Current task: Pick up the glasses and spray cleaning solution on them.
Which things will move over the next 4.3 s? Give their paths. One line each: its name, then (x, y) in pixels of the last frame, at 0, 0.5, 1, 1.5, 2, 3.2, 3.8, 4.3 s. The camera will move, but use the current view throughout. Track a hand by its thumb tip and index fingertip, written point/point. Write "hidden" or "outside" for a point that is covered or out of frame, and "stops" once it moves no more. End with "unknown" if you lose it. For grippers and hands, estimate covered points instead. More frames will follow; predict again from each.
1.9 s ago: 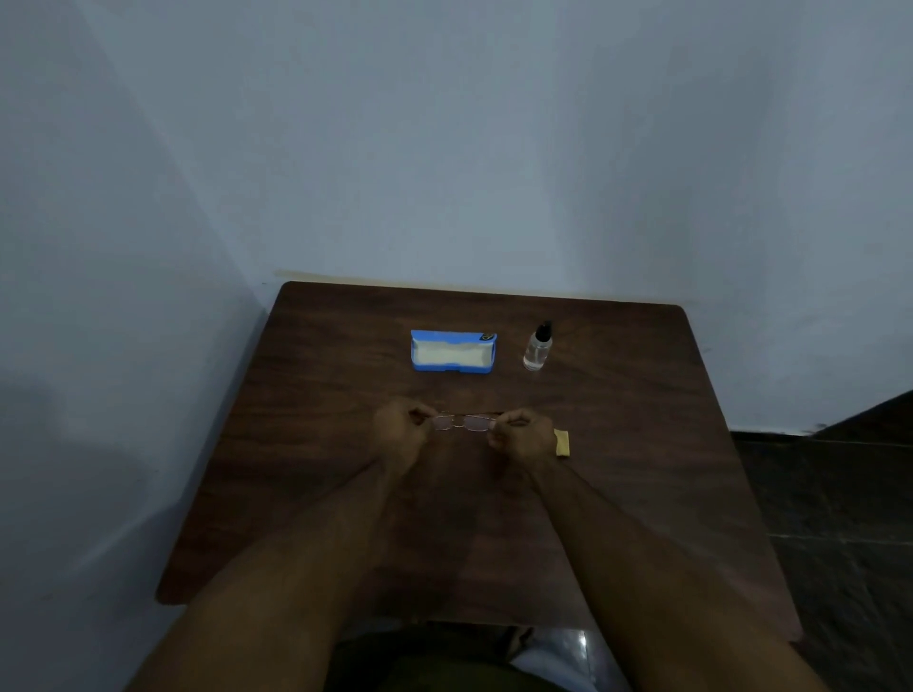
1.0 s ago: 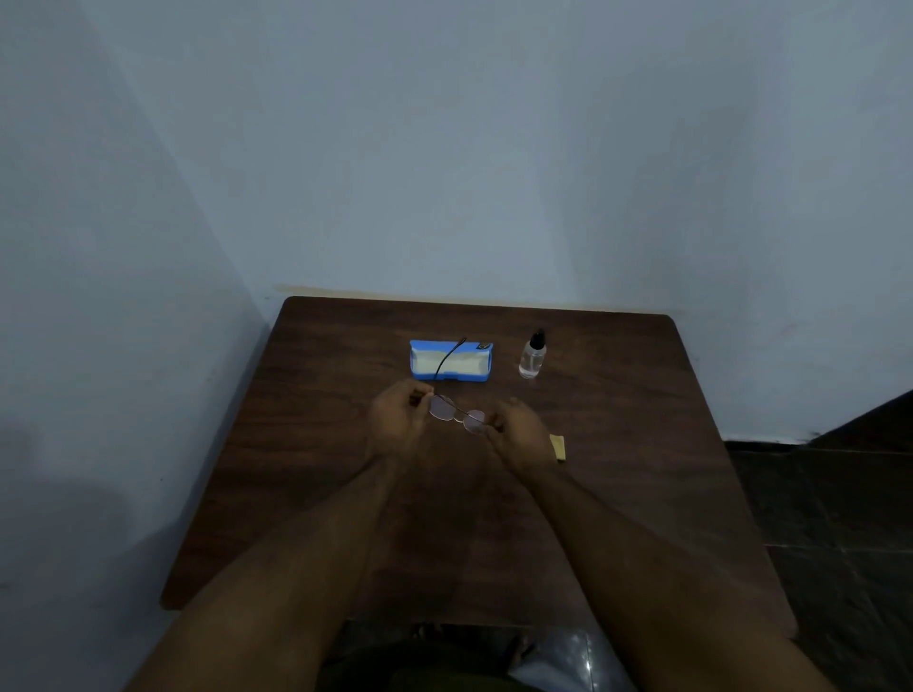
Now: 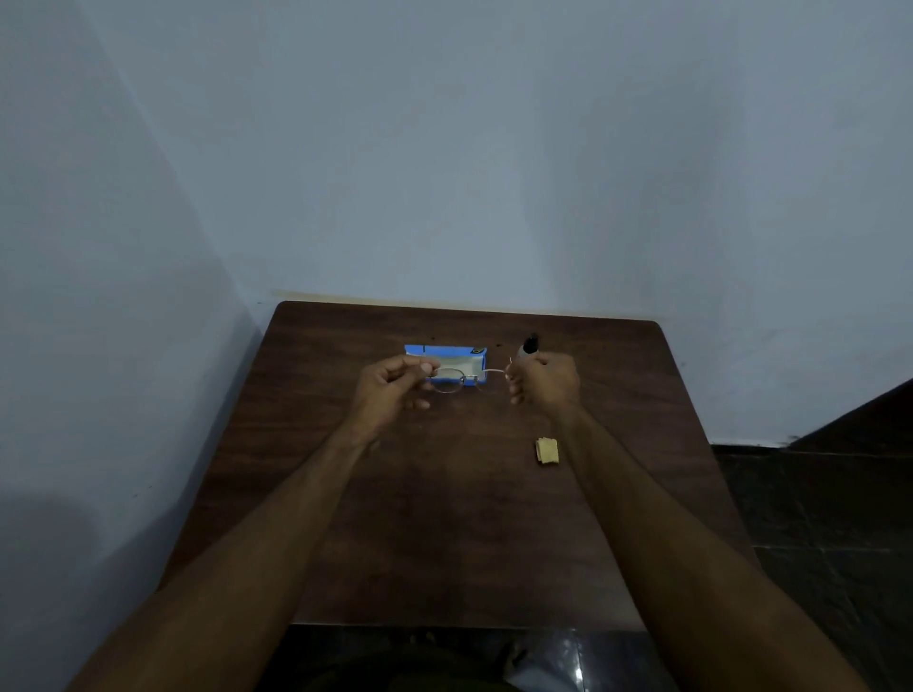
round wire-frame glasses: (472, 375) (490, 371) (475, 357) (485, 348) (462, 308) (462, 305) (460, 309) (467, 312)
clear spray bottle with black nozzle: (526, 354) (526, 354) (526, 354) (529, 354) (529, 344) (476, 324) (509, 340) (537, 343)
left hand: (427, 372)/(435, 365) (445, 368)/(449, 361) (436, 357)/(439, 351) (445, 345)/(447, 343) (420, 312)/(425, 308) (418, 305)/(419, 301) (417, 309)/(420, 305) (420, 313)/(423, 308)
right hand: (517, 372)/(509, 378) (530, 368)/(528, 372) (551, 368)/(555, 354) (516, 363)/(528, 347) (522, 331)/(528, 332) (479, 339)/(479, 279) (504, 351)/(513, 297) (532, 351)/(539, 302)

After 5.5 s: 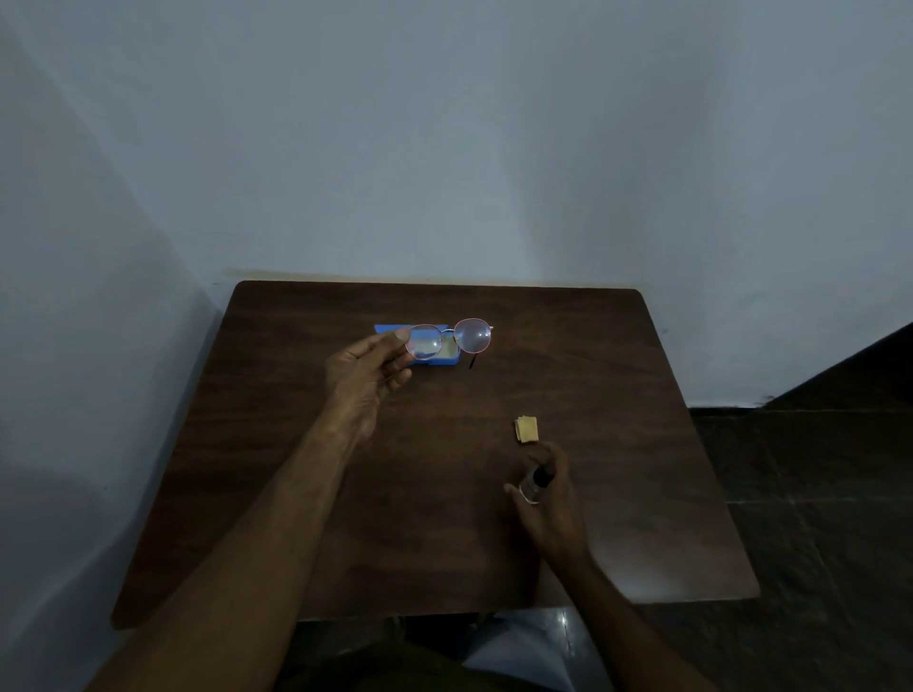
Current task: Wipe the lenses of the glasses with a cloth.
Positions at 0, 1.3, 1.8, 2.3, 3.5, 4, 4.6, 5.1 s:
round wire-frame glasses: (448, 335) (464, 334) (493, 302) (478, 301) (482, 283) (470, 287) (457, 287) (449, 275)
small yellow cloth: (526, 429) (542, 377) (454, 312) (463, 318) (436, 277) (457, 301) (478, 278) (447, 279)
left hand: (403, 337)/(406, 334) (421, 334)/(425, 333) (436, 314)/(440, 310) (431, 311)/(434, 306) (428, 294)/(434, 289) (419, 297)/(426, 291) (403, 288)/(402, 281) (396, 280)/(397, 277)
right hand: (507, 490)/(537, 448) (540, 373)/(551, 382) (453, 323)/(450, 305) (471, 333)/(469, 316) (445, 296)/(445, 278) (462, 318)/(457, 296) (483, 279)/(486, 264) (458, 301)/(454, 285)

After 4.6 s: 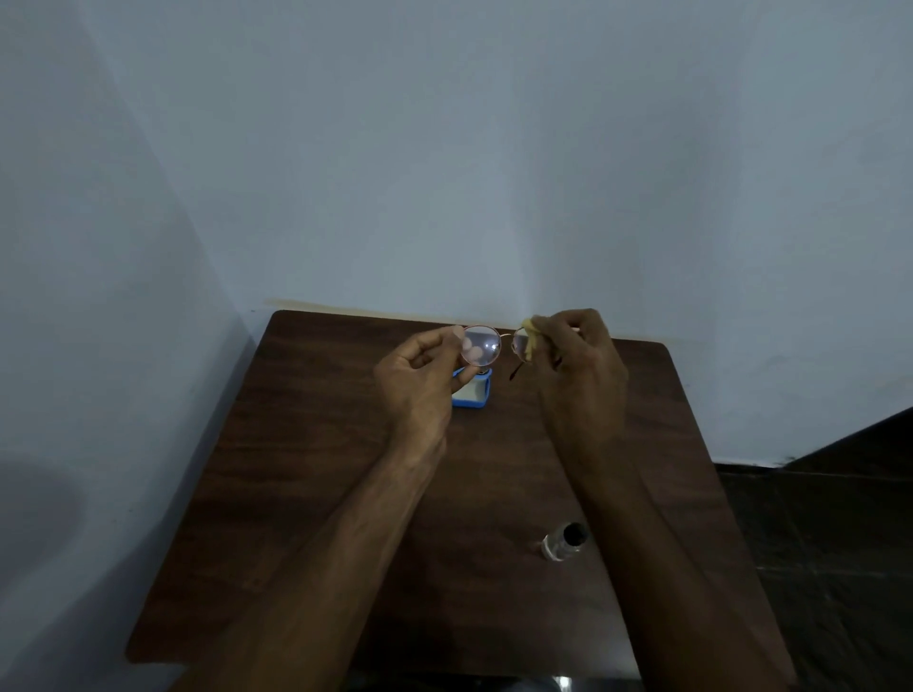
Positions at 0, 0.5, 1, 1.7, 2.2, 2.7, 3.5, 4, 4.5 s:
round wire-frame glasses: (506, 342) (501, 330) (496, 325) (487, 313) (502, 314) (504, 312) (509, 307) (515, 304) (508, 297)
small yellow cloth: (531, 337) (502, 337) (532, 325) (530, 318) (471, 335) (487, 316) (486, 307) (557, 291) (536, 291)
left hand: (455, 340)/(454, 332) (449, 332)/(449, 328) (444, 324)/(446, 322) (437, 312)/(441, 311) (447, 322)/(451, 321) (460, 321)/(463, 318) (461, 315)/(464, 310) (458, 306)/(460, 299) (451, 299)/(451, 293)
right hand: (535, 338)/(538, 323) (509, 357)/(507, 342) (536, 327)/(537, 328) (546, 325)/(542, 321) (483, 349)/(480, 341) (502, 332)/(498, 324) (494, 328)/(487, 323) (569, 302)/(561, 287) (550, 309)/(537, 289)

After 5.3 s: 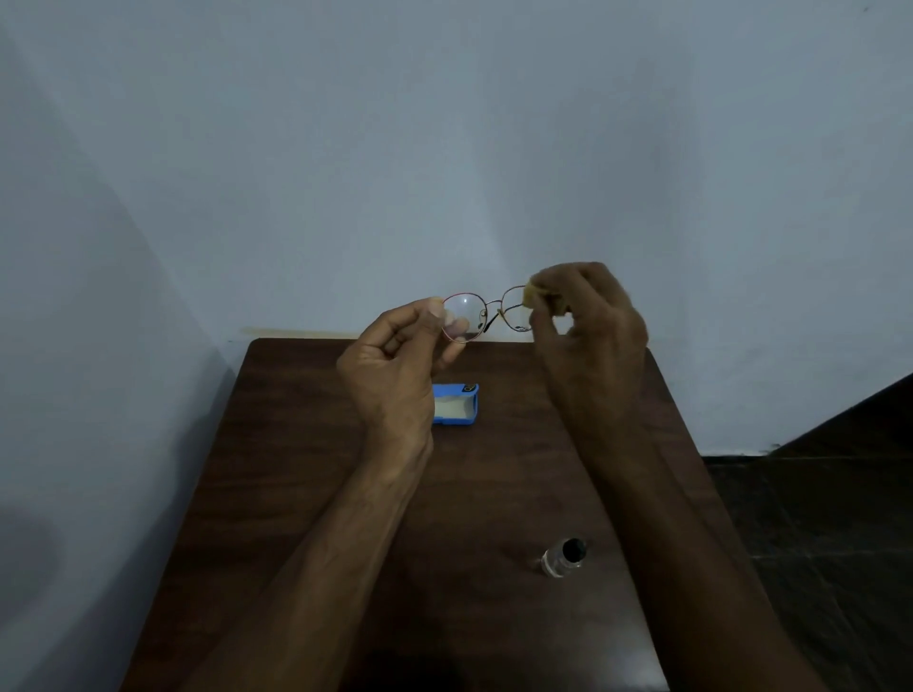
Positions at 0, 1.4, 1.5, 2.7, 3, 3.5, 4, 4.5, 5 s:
round wire-frame glasses: (494, 308) (492, 297) (496, 298) (503, 293) (517, 292) (525, 305) (534, 313) (519, 320) (524, 319)
small yellow cloth: (534, 295) (519, 309) (547, 293) (563, 301) (574, 299) (549, 312) (489, 330) (528, 316) (542, 326)
left hand: (434, 313)/(436, 304) (428, 310)/(428, 305) (432, 309)/(432, 306) (439, 309)/(441, 303) (448, 308)/(448, 302) (461, 320)/(458, 309) (469, 334)/(466, 322) (472, 340)/(470, 319) (480, 338)/(475, 324)
right hand: (544, 299)/(538, 290) (539, 312)/(531, 306) (552, 294)/(546, 288) (569, 312)/(565, 302) (592, 297)/(598, 289) (564, 315)/(559, 304) (507, 332)/(502, 326) (522, 316)/(528, 311) (530, 312)/(534, 317)

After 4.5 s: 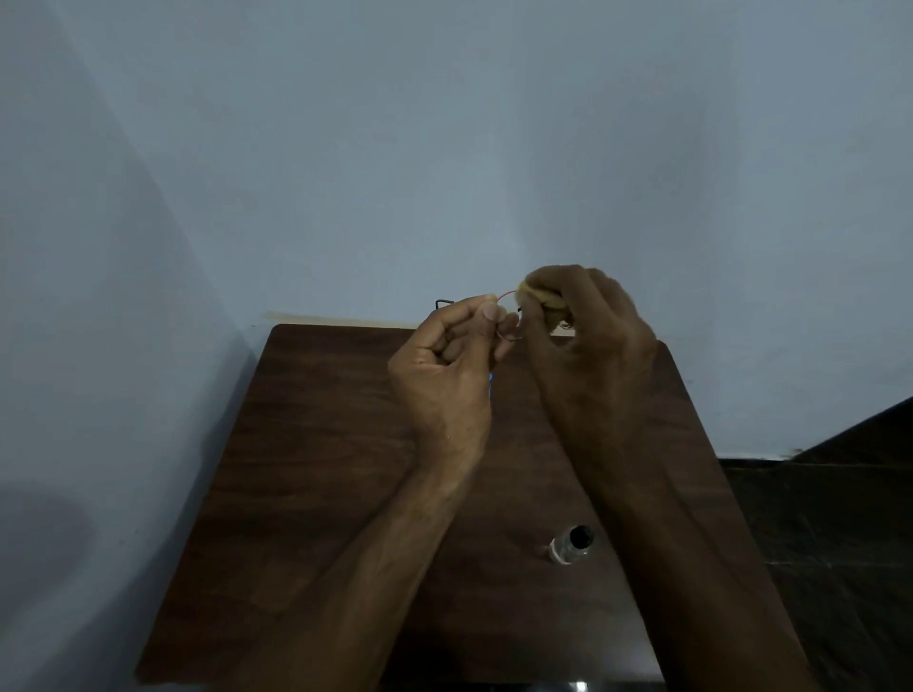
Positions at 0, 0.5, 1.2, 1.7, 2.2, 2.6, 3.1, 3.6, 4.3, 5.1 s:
round wire-frame glasses: (531, 300) (536, 299) (537, 297) (547, 290) (543, 292) (545, 295) (535, 299) (535, 301) (537, 299) (522, 309)
small yellow cloth: (539, 295) (557, 306) (547, 329) (550, 307) (531, 312) (580, 286) (526, 306) (571, 302) (542, 321) (512, 341)
left hand: (485, 318)/(483, 298) (492, 316)/(488, 303) (491, 314)/(494, 306) (487, 319)/(491, 311) (478, 316)/(482, 309) (481, 311)/(480, 301) (477, 317)/(479, 309) (471, 313)/(472, 305) (467, 318)/(468, 307) (461, 324)/(462, 318)
right hand: (534, 296)/(540, 291) (542, 292)/(545, 296) (520, 318)/(521, 318) (560, 301)/(553, 308) (540, 322)/(532, 324) (586, 279)/(580, 280) (534, 312)/(527, 309) (581, 302)/(574, 296) (498, 339)/(491, 319) (508, 342)/(508, 327)

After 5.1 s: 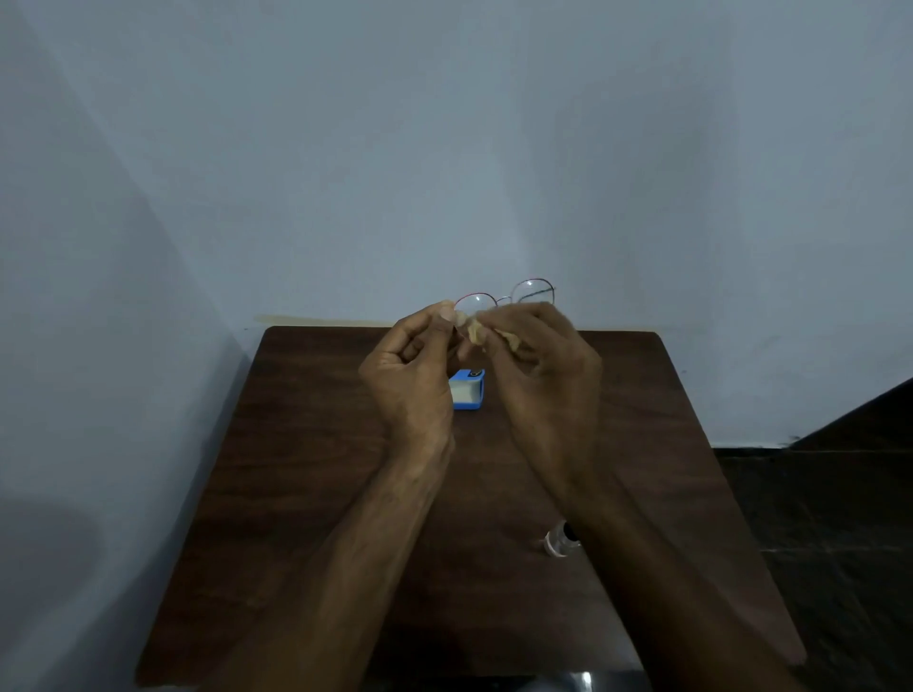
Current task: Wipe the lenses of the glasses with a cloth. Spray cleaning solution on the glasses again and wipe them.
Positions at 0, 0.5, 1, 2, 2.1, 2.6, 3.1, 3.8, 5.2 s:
round wire-frame glasses: (505, 302) (487, 350) (494, 364) (481, 370) (482, 373) (486, 377) (497, 389) (486, 373) (468, 376)
clear spray bottle with black nozzle: (562, 538) (562, 538) (562, 538) (562, 538) (562, 538) (562, 538) (562, 538) (586, 462) (538, 405)
small yellow cloth: (488, 334) (481, 534) (496, 550) stops
left hand: (444, 319)/(446, 313) (432, 361)/(433, 351) (439, 369)/(438, 356) (417, 372)/(416, 359) (423, 373)/(419, 360) (433, 377)/(428, 368) (447, 390)/(440, 377) (437, 377)/(429, 365) (419, 376)/(407, 364)
right hand: (491, 336)/(490, 321) (483, 527)/(486, 532) (504, 495)/(503, 482) (537, 360)/(543, 358) (538, 362)/(546, 362) (552, 367)/(550, 353) (573, 565)/(582, 511) (578, 468)/(568, 434) (532, 408)/(529, 346)

